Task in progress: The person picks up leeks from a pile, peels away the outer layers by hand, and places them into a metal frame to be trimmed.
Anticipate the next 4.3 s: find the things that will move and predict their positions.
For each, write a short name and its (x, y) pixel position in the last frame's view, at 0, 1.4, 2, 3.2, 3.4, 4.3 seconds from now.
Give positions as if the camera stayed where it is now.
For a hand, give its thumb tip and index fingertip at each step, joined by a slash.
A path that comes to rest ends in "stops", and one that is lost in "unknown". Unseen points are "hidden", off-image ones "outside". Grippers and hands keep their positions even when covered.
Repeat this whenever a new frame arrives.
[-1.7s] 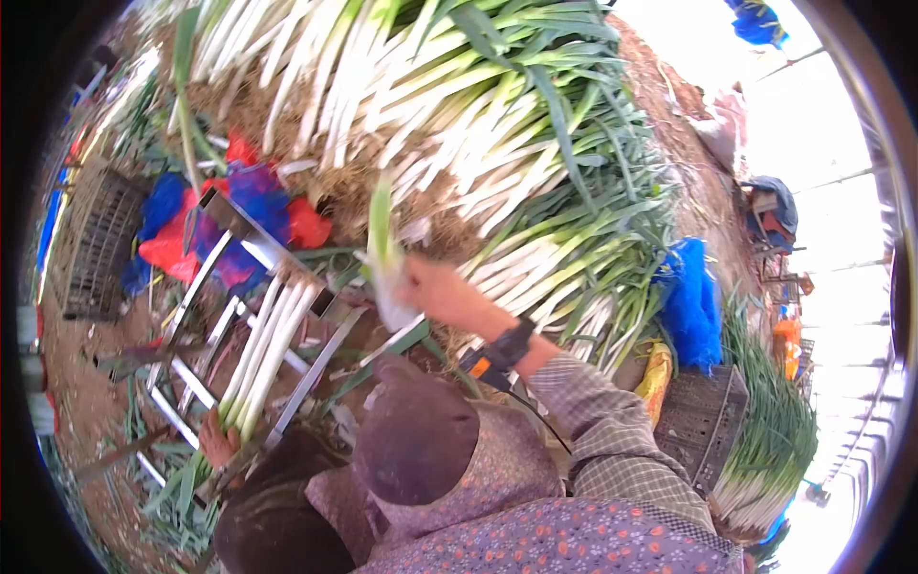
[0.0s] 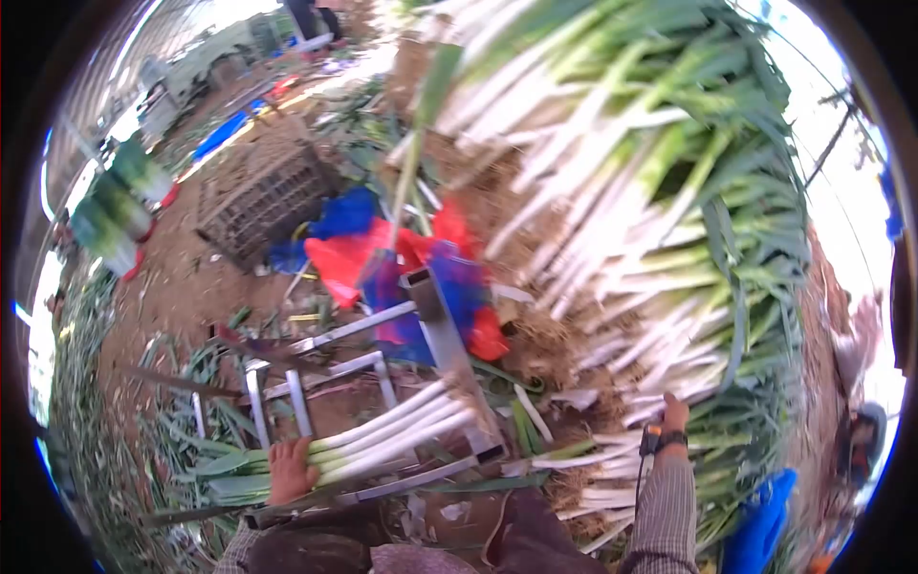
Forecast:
long leek with green leaves: hidden (177, 463) (147, 442) (199, 510) (185, 421) (321, 431)
left hand: (312, 469)/(305, 441) (123, 429)/(138, 436) (118, 447)/(131, 455) (115, 427)/(122, 406) (89, 430)/(87, 417) (283, 453)/(284, 432)
right hand: (666, 389)/(666, 391) outside outside outside (246, 536)/(219, 490) (378, 407)/(370, 394)

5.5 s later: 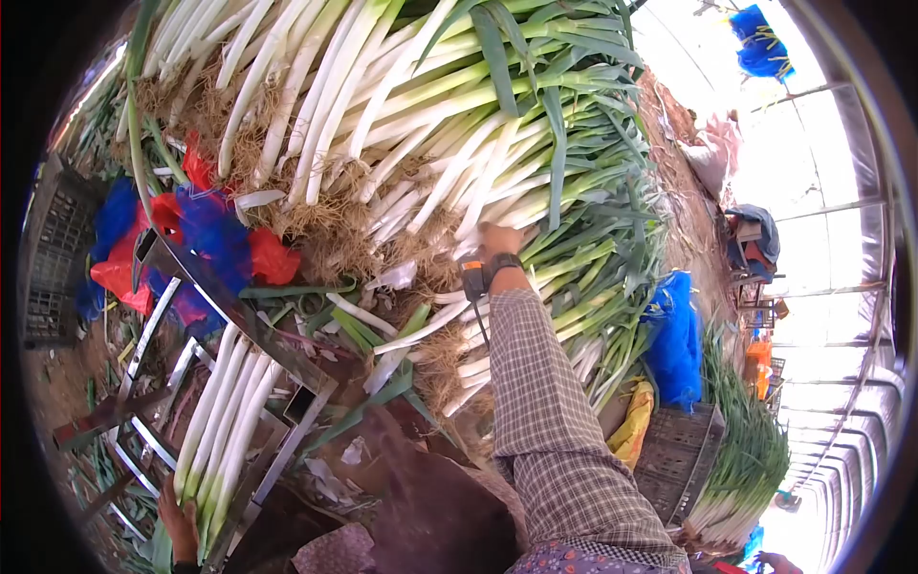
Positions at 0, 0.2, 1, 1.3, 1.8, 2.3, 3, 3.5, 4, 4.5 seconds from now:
thick leek with roots: hidden hidden hidden hidden hidden hidden (527, 239) (602, 324) hidden hidden
slim white leek: (502, 241) (527, 281) (531, 321) hidden hidden hidden hidden hidden hidden hidden
left hand: (190, 503)/(168, 478) (190, 503)/(168, 477) (190, 501)/(166, 474) (189, 497)/(167, 475) (190, 500)/(170, 481) (187, 498)/(169, 477) (190, 502)/(167, 482) (155, 502)/(144, 481) unknown
right hand: (480, 241)/(498, 221) (508, 282)/(522, 274) (532, 309)/(531, 309) (509, 231)/(505, 219) (542, 304)/(537, 299) (509, 224)/(510, 231) (511, 225)/(517, 228) (598, 349)/(581, 339) unknown

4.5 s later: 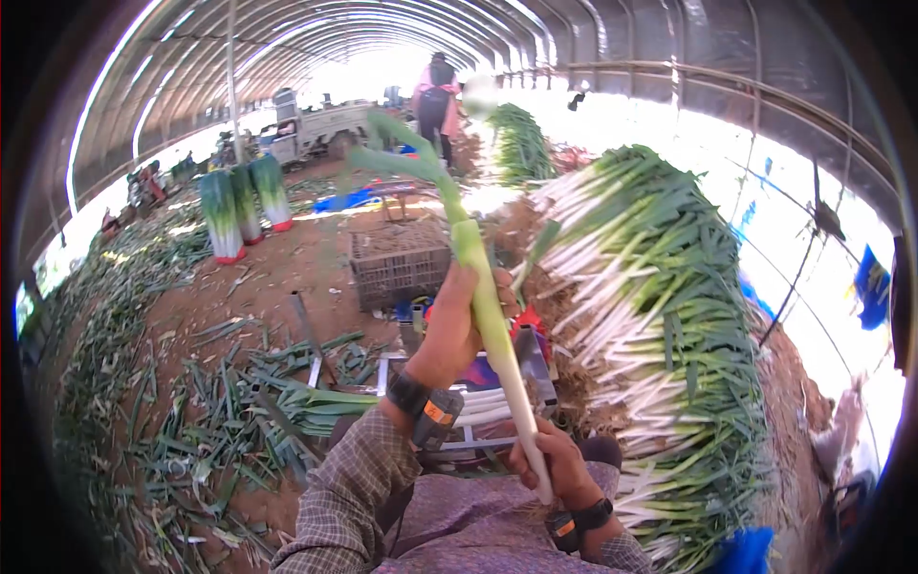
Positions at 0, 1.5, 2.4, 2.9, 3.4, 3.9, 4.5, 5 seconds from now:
thick leek with roots: (491, 323) (591, 281) (527, 335) (477, 326) (394, 367) (461, 398) (512, 298) (450, 304)
peeled green outer leek leaf: hidden (344, 358) (483, 268) (418, 230) (353, 289) (516, 359) (291, 319) (235, 436)
white strip of leek skin: hidden hidden hidden (581, 411) (601, 417) hidden hidden hidden
left hand: (470, 266)/(488, 251) (379, 398)/(391, 387) (533, 292)/(531, 305) (473, 282)/(476, 269) (380, 319)/(392, 318) (471, 383)/(482, 376) (279, 341)/(270, 324) (435, 372)/(435, 341)
right hand: (535, 442)/(515, 426) (593, 399)/(602, 374) (571, 410)/(572, 411) (593, 426)/(592, 432) (599, 425)/(595, 426) (521, 443)/(512, 433) (552, 441)/(551, 425) (499, 431)/(493, 409)

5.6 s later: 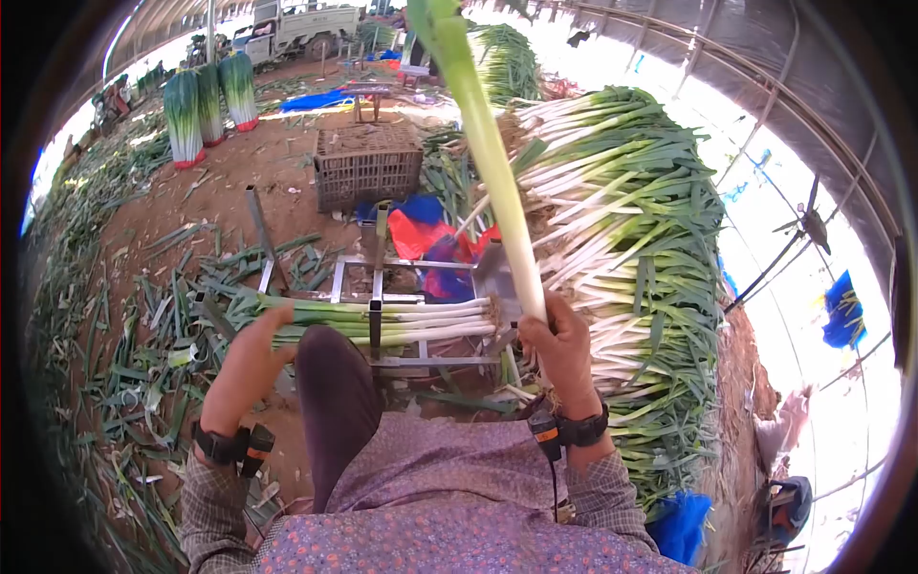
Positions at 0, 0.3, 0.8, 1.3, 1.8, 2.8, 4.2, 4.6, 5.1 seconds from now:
thick leek with roots: (502, 194) (385, 238) (356, 256) (292, 217) (330, 209) (339, 225) (404, 316) stops
thin curved leek: hidden hidden hidden hidden hidden hidden (557, 398) (565, 394) (669, 414)
left hand: (302, 346)/(301, 308) (333, 209)/(368, 182) (294, 183)/(349, 150) (212, 158)/(231, 127) (294, 160)/(286, 166) (314, 205)/(326, 196) (343, 337)/(343, 332) (320, 340)/(325, 334) (321, 341)/(326, 334)
right hand: (521, 323)/(519, 303) (443, 362)/(443, 328) (465, 338)/(471, 340) (585, 360)/(585, 363) (461, 321)/(460, 296) (435, 286)/(429, 269) (591, 417)/(593, 412) (566, 388)/(569, 393) (676, 413)/(677, 419)

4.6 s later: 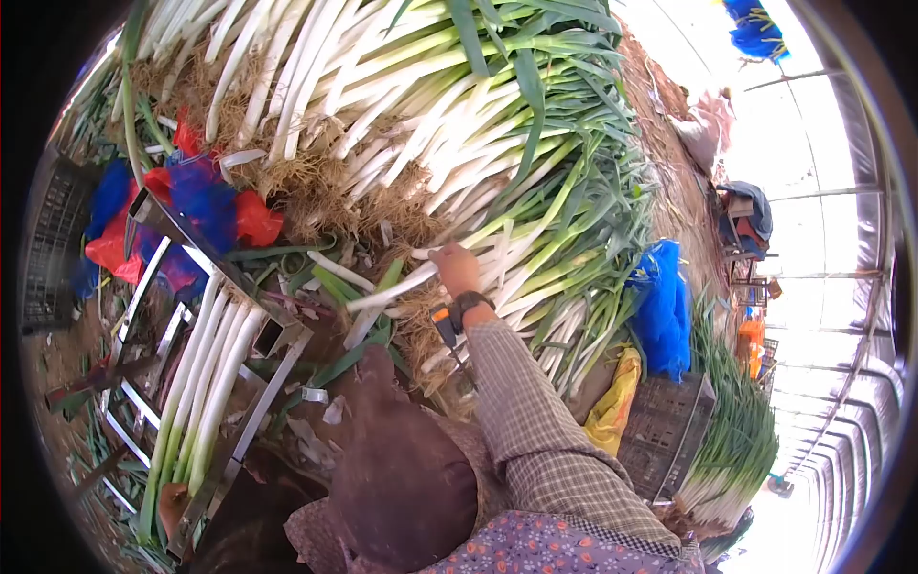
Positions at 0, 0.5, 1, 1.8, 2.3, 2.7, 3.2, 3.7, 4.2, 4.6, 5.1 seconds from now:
thin curved leek: (438, 267) (674, 354) (615, 255) (551, 245) stops
slender leek: hidden hidden hidden (524, 196) (538, 285) (509, 261) hidden hidden hidden hidden hidden
leek with long white stalk: hidden hidden hidden hidden hidden hidden (497, 180) (577, 262) (711, 516) hidden (106, 472)
left hand: (187, 497)/(181, 490) (188, 495)/(181, 486) (189, 497)/(181, 488) (196, 484)/(188, 474) (190, 482)/(183, 471) (192, 486)/(186, 477) (196, 481)/(189, 471) (192, 477)/(185, 466) (189, 474)/(181, 465) (193, 495)/(188, 488) (188, 511)/(180, 503)
right hand: (434, 257)/(442, 255) (690, 360)/(693, 369) (612, 251)/(613, 249) (520, 190)/(515, 196) (525, 320)/(506, 318) (511, 230)/(509, 227) (470, 183)/(476, 181) (558, 302)/(580, 277) outside/(731, 565) unknown

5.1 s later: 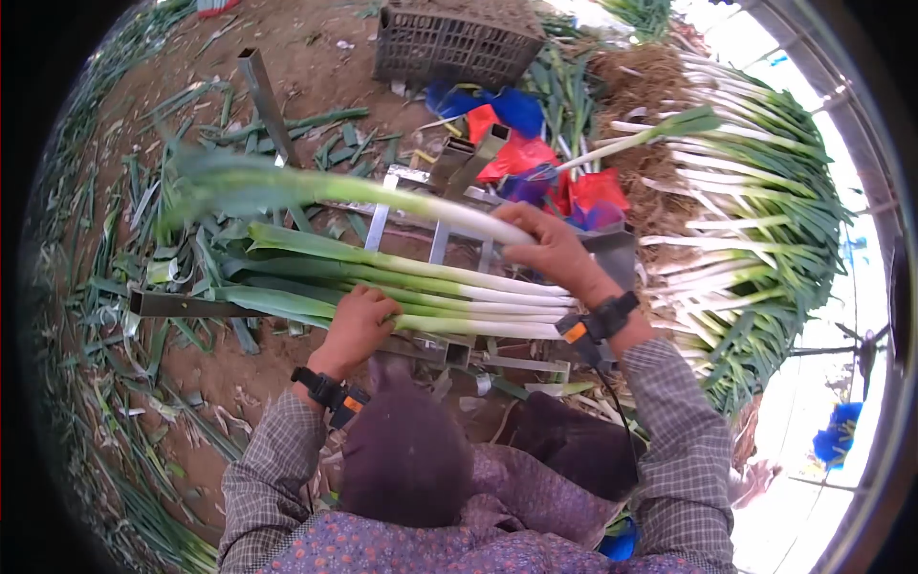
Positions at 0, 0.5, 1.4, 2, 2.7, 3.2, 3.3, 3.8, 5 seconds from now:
leek with long white stalk: (394, 201) (441, 233) (439, 266) (493, 273) stops
white and green leek: hidden hidden hidden hidden hidden hidden hidden (645, 405) (634, 436)
left hand: (389, 323)/(395, 311) (426, 230)/(436, 217) (423, 273)/(434, 247) (411, 273)/(427, 248) (408, 267)/(421, 244) (417, 269)/(423, 245) (408, 266)/(417, 244) (438, 265)/(418, 241) (434, 269)/(435, 246)
right hand: (510, 254)/(497, 221) (537, 275)/(533, 260) (546, 287)/(536, 269) (645, 420)/(646, 415) (633, 412)/(630, 413) (644, 425)/(637, 426) (642, 422)/(643, 427) (638, 397)/(631, 398) (639, 434)/(629, 432)

